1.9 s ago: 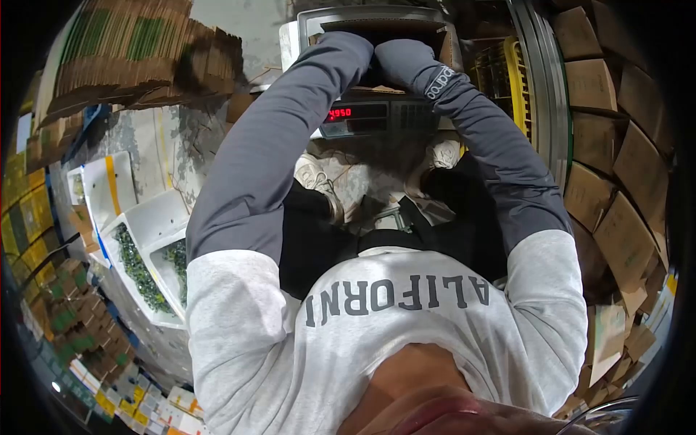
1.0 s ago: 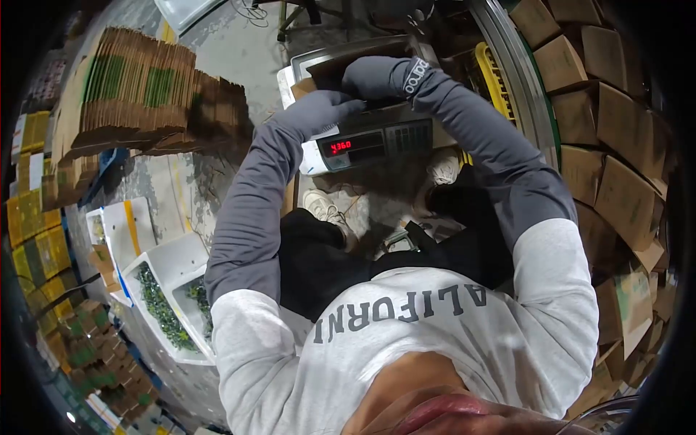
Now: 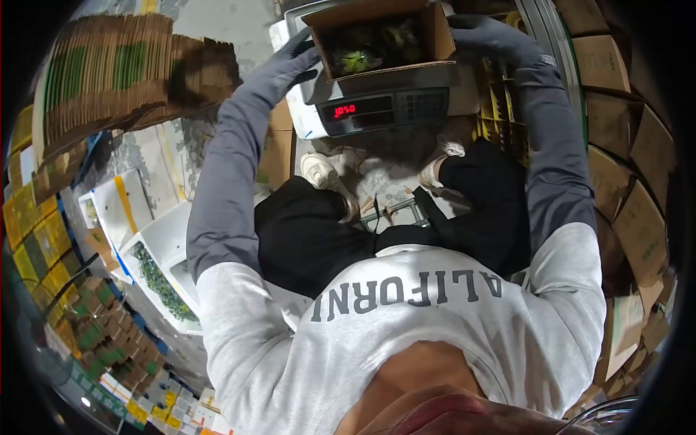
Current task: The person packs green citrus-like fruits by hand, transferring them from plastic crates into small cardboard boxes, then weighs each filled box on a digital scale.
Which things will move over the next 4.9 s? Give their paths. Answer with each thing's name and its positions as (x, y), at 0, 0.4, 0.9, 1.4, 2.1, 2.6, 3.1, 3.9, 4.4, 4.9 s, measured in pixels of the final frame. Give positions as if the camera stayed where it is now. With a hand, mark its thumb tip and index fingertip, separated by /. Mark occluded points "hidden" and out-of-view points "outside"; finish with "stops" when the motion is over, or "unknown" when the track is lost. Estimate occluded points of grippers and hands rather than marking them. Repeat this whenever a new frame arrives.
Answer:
small cardboard box: (378, 46) (386, 40) (526, 23) hidden hidden hidden hidden hidden hidden hidden
small cardboard box: (276, 147) (276, 147) (276, 147) (276, 147) (276, 147) (274, 134) (245, 146) (389, 36) (397, 50) (381, 43)
left hand: (319, 47)/(314, 36) (313, 35)/(326, 41) (447, 28)/(446, 4) unknown
right hand: (443, 36)/(445, 35) (408, 36)/(409, 32) (557, 87)/(545, 73) (605, 173)/(609, 141) (503, 132)/(484, 104) (279, 154)/(283, 153) (266, 142)/(269, 147) (369, 30)/(368, 16) (421, 28)/outside (392, 88)/(401, 82)

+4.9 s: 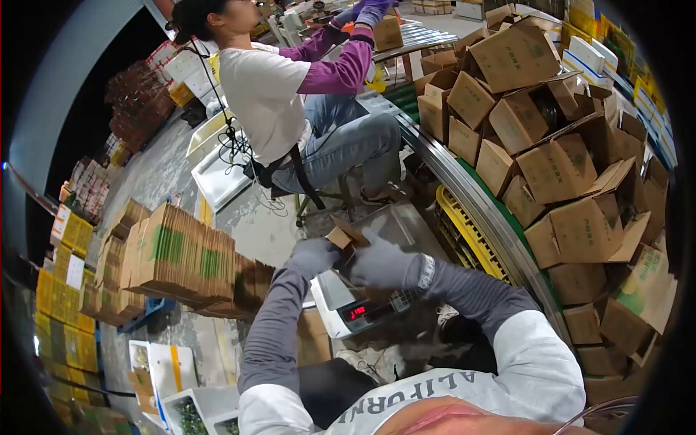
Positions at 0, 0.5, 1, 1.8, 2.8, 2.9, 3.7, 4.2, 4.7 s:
small cardboard box: (357, 259) (359, 264) (364, 261) (306, 299) outside outside (250, 423) (242, 367) (278, 339)
handful of wrapped green citrus: hidden hidden hidden hidden hidden outside outside (250, 373) (288, 346)
left hand: (335, 256)/(333, 255) (335, 258)/(337, 246) (342, 228)/(330, 225) outside outside outside outside outside outside
right hand: (361, 282)/(367, 278) (330, 258)/(325, 243) (352, 235)/(358, 215) (287, 294)/(282, 271) outside outside (237, 407)/(240, 411) (258, 364)/(255, 370) (291, 329)/(282, 337)

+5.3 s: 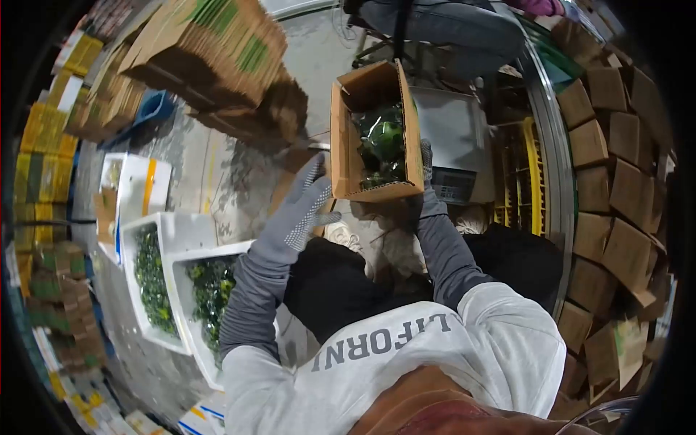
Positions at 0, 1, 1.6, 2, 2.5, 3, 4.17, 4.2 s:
small cardboard box: (376, 133) (434, 127) (434, 127) (434, 127) (434, 127) (434, 127) (439, 117) (439, 117)
wrapped green citrus fruit: hidden hidden (245, 313) (214, 263) (437, 131) (428, 127) hidden hidden
left hand: (320, 183)/(318, 155) (357, 144)/(332, 107) (260, 315)/(243, 308) (228, 253)/(208, 246) (418, 154)/(434, 133) (401, 127)/(376, 103) (415, 112)/(411, 117) (416, 114)/(413, 119)
right hand: (423, 140)/(393, 134) (434, 133)/(435, 131) (480, 126)/(471, 125) (503, 116)/(491, 115) (504, 127)/(495, 123) (462, 131)/(459, 127) (472, 109)/(459, 110) (477, 107)/(463, 107)

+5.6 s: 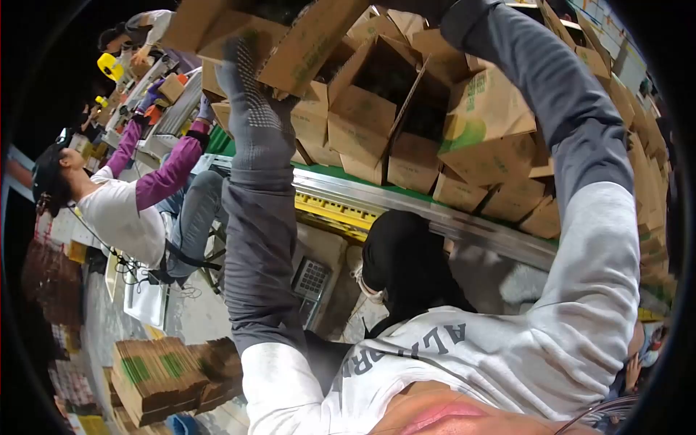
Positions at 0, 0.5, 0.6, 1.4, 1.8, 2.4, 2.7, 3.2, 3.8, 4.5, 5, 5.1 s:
small cardboard box: (272, 33) (332, 34) (339, 39) (332, 36) (308, 68) stops
small cardboard box: (262, 376) (262, 376) (262, 376) (262, 376) (262, 376) (262, 376) (269, 381) (244, 385) (156, 361) (176, 310) (189, 317) (184, 331)
left hand: (230, 55)/(238, 42) (298, 47)/(276, 55) (300, 50)/(276, 56) (321, 82)/(245, 46) (315, 150)/(267, 112) (276, 383)/(274, 385) (288, 380)/(287, 384) (272, 386)/(275, 389) (216, 369)/(226, 366) (227, 315)/(208, 308) (217, 313)/(199, 307) (210, 306)/(204, 302)
right hand: outside (358, 26)/(352, 27) (368, 31)/(362, 30) (389, 42)/(375, 34) outside (278, 338)/(279, 329) (290, 374)/(295, 371) (299, 368)/(299, 367) (240, 380)/(222, 367) (211, 288)/(206, 284) (206, 291)/(198, 291) (210, 302)/(202, 303)

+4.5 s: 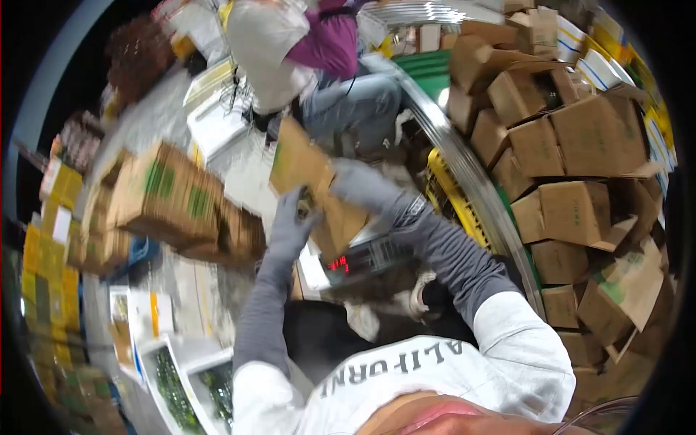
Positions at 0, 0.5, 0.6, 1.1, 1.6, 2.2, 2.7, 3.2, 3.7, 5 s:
small cardboard box: (315, 187) (304, 192) (296, 204) (342, 172) (315, 207) (305, 199) (342, 199) (344, 203) (338, 198) (283, 260)
left hand: (316, 218)/(302, 195) (323, 216)/(303, 191) (323, 203)/(316, 192) (238, 274)/(232, 267) (290, 183)/(279, 175) (294, 187)/(270, 172) (315, 195)/(312, 194) (324, 184)/(315, 170) (305, 163)/(304, 164) (232, 361)/(216, 362)
right hand: (332, 185)/(328, 175) (333, 186)/(319, 177) (322, 198)/(309, 189) (359, 174)/(349, 159) (325, 212)/(324, 205) (328, 206)/(326, 202) (330, 172)/(331, 153) (319, 186)/(319, 174) (317, 206)/(329, 176) (291, 238)/(289, 242)

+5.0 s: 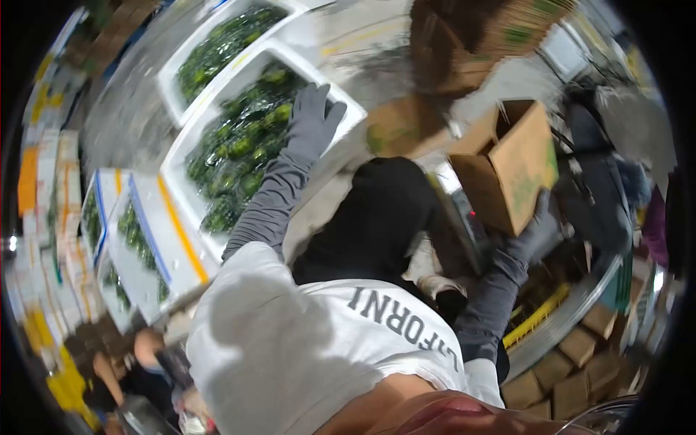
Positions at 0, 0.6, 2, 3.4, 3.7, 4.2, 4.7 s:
small cardboard box: (506, 165) (412, 96) (298, 91) (535, 178) (550, 217) stops
handful of wrapped green citrus: hidden (255, 115) (283, 66) (561, 181) (551, 233) hidden hidden
left hand: (346, 110)/(329, 86) (276, 125)/(268, 106) (185, 107)/(192, 89) (533, 169)/(538, 145) (540, 177)/(556, 156) (548, 182)/(555, 150) (549, 176)/(552, 157)
right hand: (545, 189)/(531, 177) (470, 99)/(453, 94) (348, 75)/(333, 77) (533, 223)/(526, 196) (506, 227)/(503, 222) (559, 236)/(562, 231) (553, 206)/(557, 195)

